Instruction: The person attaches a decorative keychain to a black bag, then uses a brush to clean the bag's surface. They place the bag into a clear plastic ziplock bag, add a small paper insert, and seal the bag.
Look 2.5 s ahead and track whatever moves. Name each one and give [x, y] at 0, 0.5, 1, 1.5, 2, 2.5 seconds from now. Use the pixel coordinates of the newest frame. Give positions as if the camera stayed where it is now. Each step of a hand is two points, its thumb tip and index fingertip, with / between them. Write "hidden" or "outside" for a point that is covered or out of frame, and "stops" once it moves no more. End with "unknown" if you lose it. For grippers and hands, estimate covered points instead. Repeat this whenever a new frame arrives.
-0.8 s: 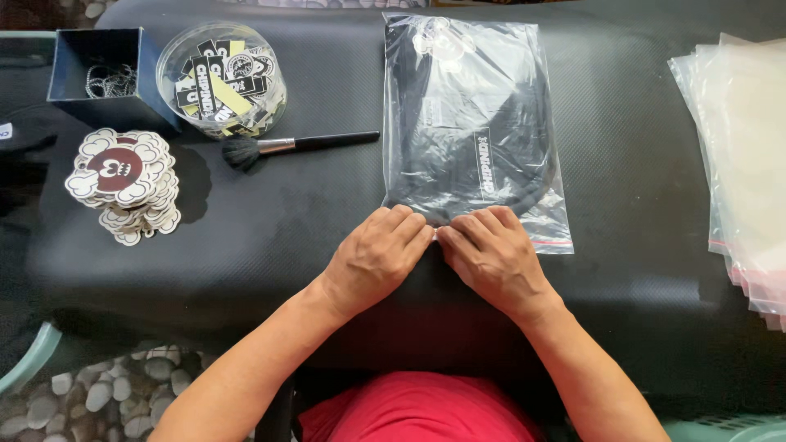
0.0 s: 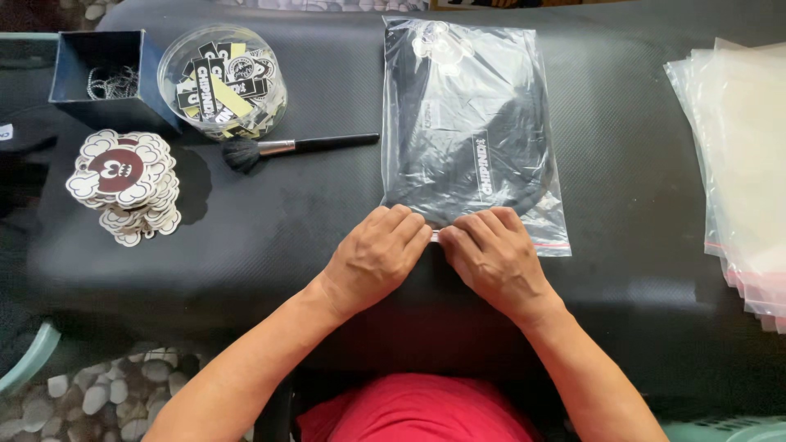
left hand: [418, 231]/[423, 234] [421, 235]/[419, 235] [403, 238]/[393, 236] [375, 234]/[360, 230] [438, 234]/[433, 237] [436, 236]/[433, 238]
right hand: [453, 234]/[449, 235] [451, 235]/[450, 236] [446, 236]/[453, 238] [446, 235]/[454, 240] [459, 232]/[460, 236] [469, 239]/[473, 243]

